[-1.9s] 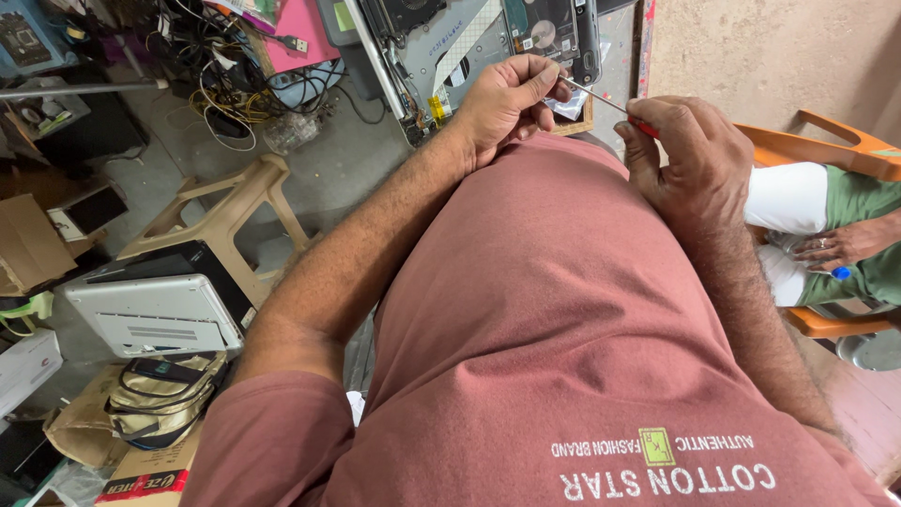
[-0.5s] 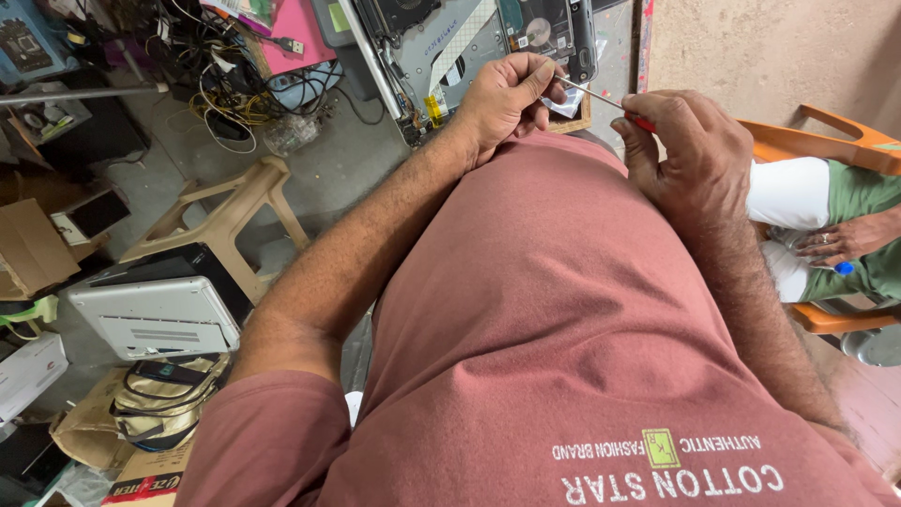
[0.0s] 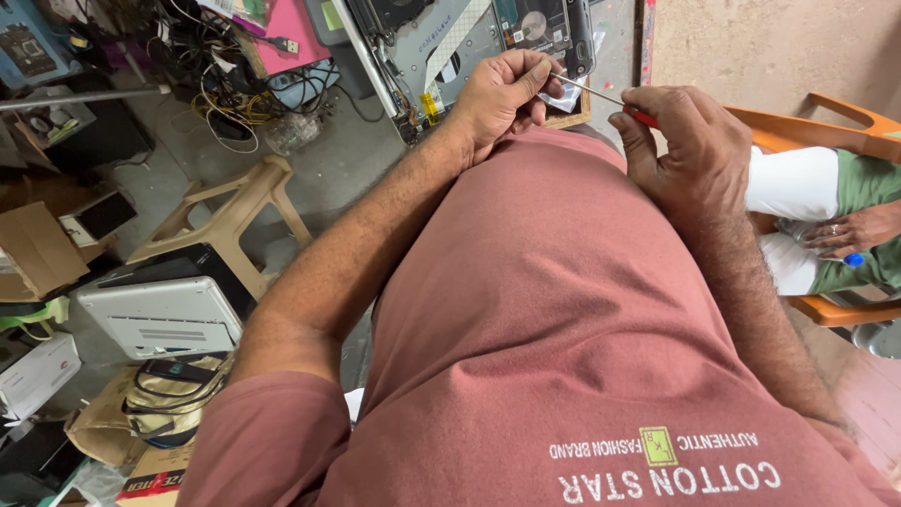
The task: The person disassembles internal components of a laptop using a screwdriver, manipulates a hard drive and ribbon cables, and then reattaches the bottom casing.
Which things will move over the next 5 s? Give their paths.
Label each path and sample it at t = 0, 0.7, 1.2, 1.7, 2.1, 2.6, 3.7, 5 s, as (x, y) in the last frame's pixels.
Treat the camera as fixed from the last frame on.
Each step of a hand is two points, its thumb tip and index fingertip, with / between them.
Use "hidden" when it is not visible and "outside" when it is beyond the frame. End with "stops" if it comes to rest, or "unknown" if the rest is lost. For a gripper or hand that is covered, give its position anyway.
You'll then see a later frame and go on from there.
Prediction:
red-handled screwdriver: (625, 106) (627, 107) (627, 109) (635, 105) (631, 106) (632, 106) (639, 108) (604, 90)
left hand: (544, 65)/(556, 72) (544, 62)/(557, 71) (546, 63)/(557, 71) (541, 53)/(545, 69) (543, 57)/(545, 70) (546, 65)/(548, 73) (537, 52)/(559, 70) (533, 36)/(599, 34)
right hand: (616, 120)/(635, 108) (618, 120)/(637, 108) (619, 120)/(638, 110) (627, 117)/(647, 108) (622, 116)/(644, 110) (622, 119)/(642, 107) (630, 115)/(649, 108) (590, 83)/(599, 75)

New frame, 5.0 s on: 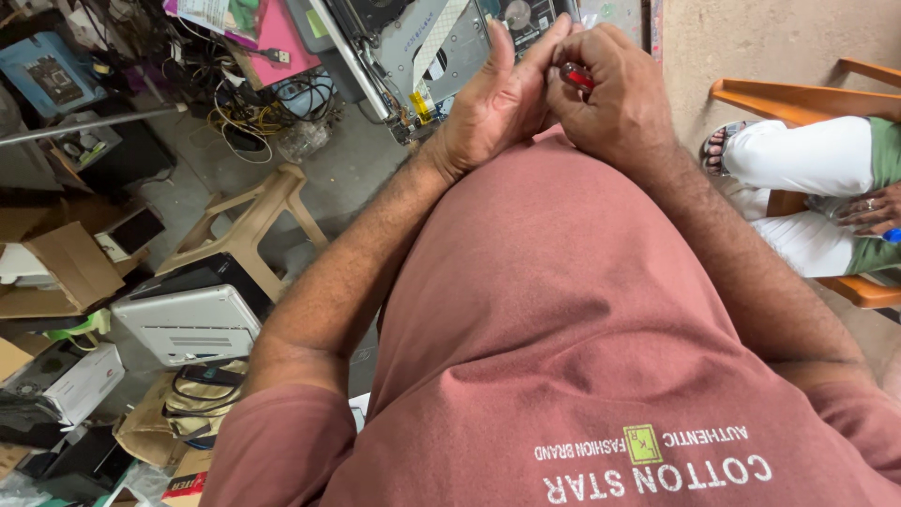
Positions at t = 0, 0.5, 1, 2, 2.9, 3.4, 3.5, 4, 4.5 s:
red-handled screwdriver: (579, 80) (575, 101) (571, 98) (560, 112) (563, 55) (560, 46) (560, 55) (594, 36) (590, 31)
left hand: (492, 37)/(569, 24) (531, 90)/(541, 91) (519, 84)/(534, 89) (515, 101)/(523, 104) (521, 79)/(519, 85) (525, 65)/(519, 70) (528, 66)/(522, 70) (530, 58)/(502, 40) (535, 42)/(535, 26)
right hand: (564, 74)/(572, 66) (548, 102)/(554, 83) (539, 93)/(548, 80) (525, 103)/(530, 97) (530, 82)/(534, 76) (532, 64)/(532, 64) (534, 66)/(533, 66) (567, 25)/(564, 26) (568, 23)/(565, 24)

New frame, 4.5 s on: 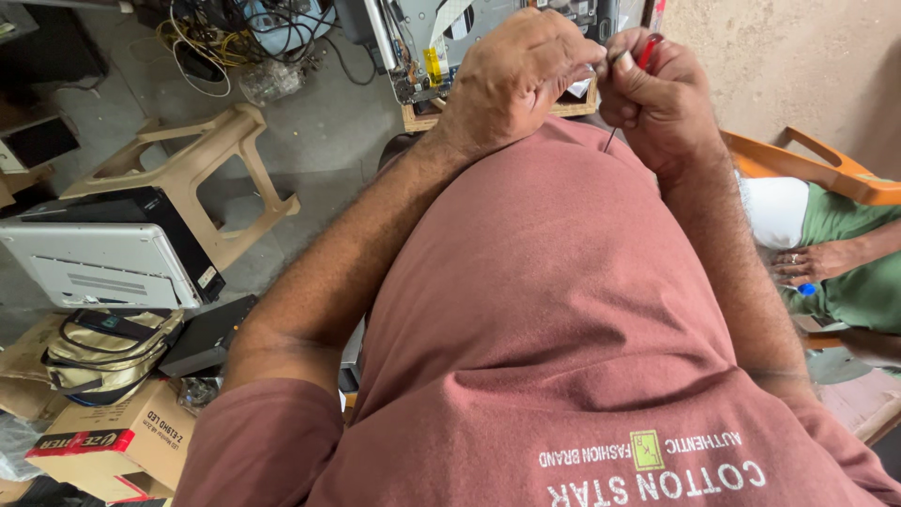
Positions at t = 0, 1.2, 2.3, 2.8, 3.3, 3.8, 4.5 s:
red-handled screwdriver: (635, 73) (618, 64) (615, 59) (606, 14) (578, 32) (603, 15) (600, 12)
left hand: (590, 69)/(597, 54) (580, 81)/(574, 67) (567, 82)/(566, 75) (546, 34)/(570, 4) (546, 34)/(547, 29) (550, 50)/(572, 6) (550, 54)/(569, 9)
right hand: (617, 60)/(614, 60) (572, 78)/(566, 81) (577, 75)/(573, 86) (601, 23)/(611, 36) (588, 40)/(591, 26) (585, 23)/(598, 30) (580, 24)/(593, 16)

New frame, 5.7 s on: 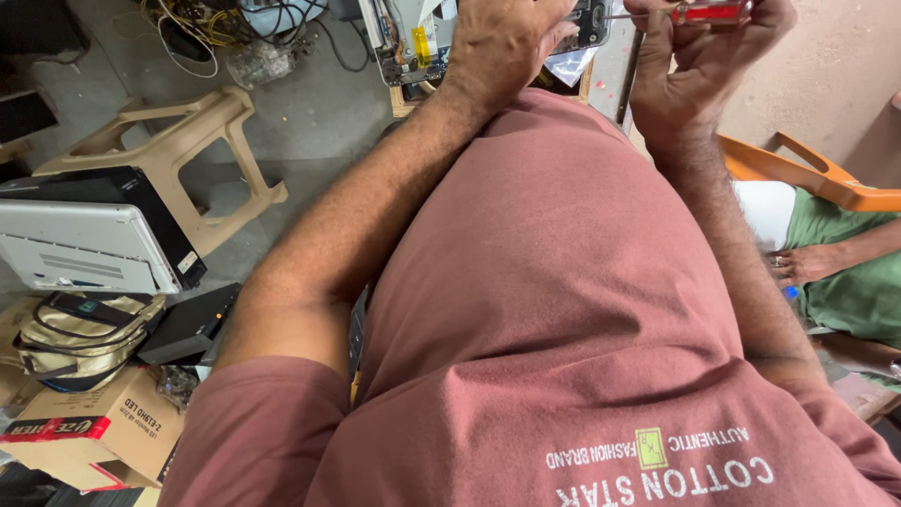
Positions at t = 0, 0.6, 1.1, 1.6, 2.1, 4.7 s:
red-handled screwdriver: (679, 14) (667, 24) (647, 39) (642, 45) (666, 41) (637, 43)
right hand: (654, 13)/outside (643, 28)/outside (630, 33)/(681, 28) (620, 39)/(665, 34) (651, 23)/outside (629, 38)/(668, 39)

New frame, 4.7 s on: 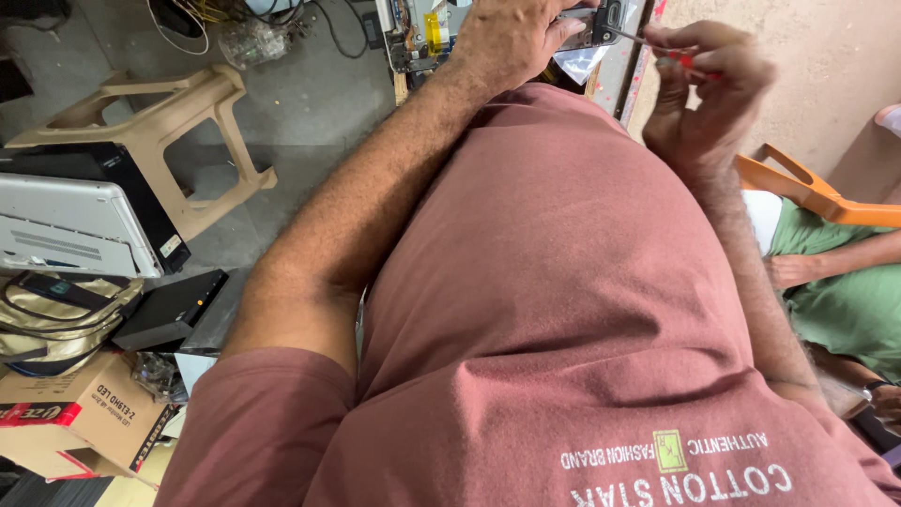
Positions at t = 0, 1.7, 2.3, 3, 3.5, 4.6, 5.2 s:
red-handled screwdriver: (673, 55) (641, 15) (630, 18) (615, 22) (637, 16) (627, 21) (634, 30)
right hand: (665, 49)/(706, 54) (665, 10)/outside (647, 4)/outside (639, 19)/outside (666, 13)/outside (657, 21)/outside (656, 25)/outside

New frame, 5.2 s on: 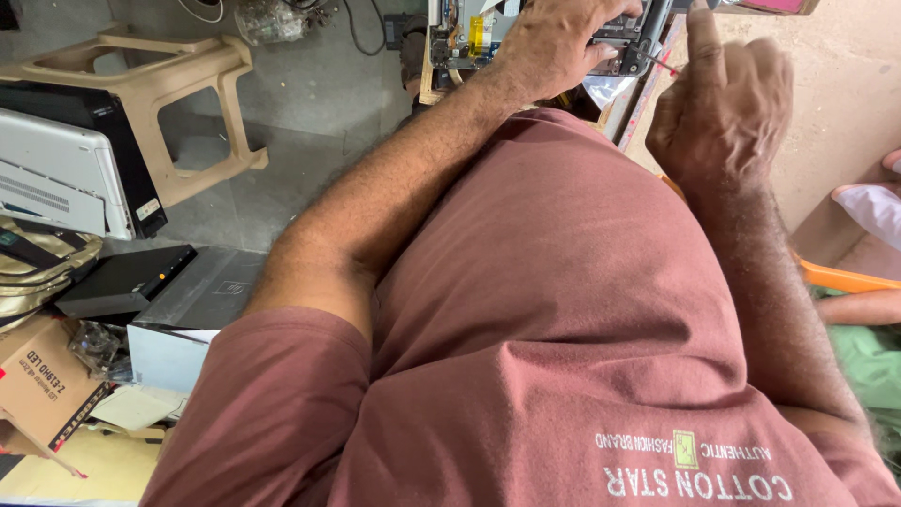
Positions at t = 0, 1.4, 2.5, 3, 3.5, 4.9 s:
red-handled screwdriver: (673, 72) outside hidden outside stops
opened laptop with exposed internals: (510, 25) (510, 25) (510, 25) outside outside outside
left hand: (616, 58)/(631, 14) (383, 83)/(374, 73) (435, 42)/(385, 65) (481, 83)/(485, 74) (452, 73)/(434, 35) outside
right hand: (693, 72)/(711, 4) outside outside outside outside unknown

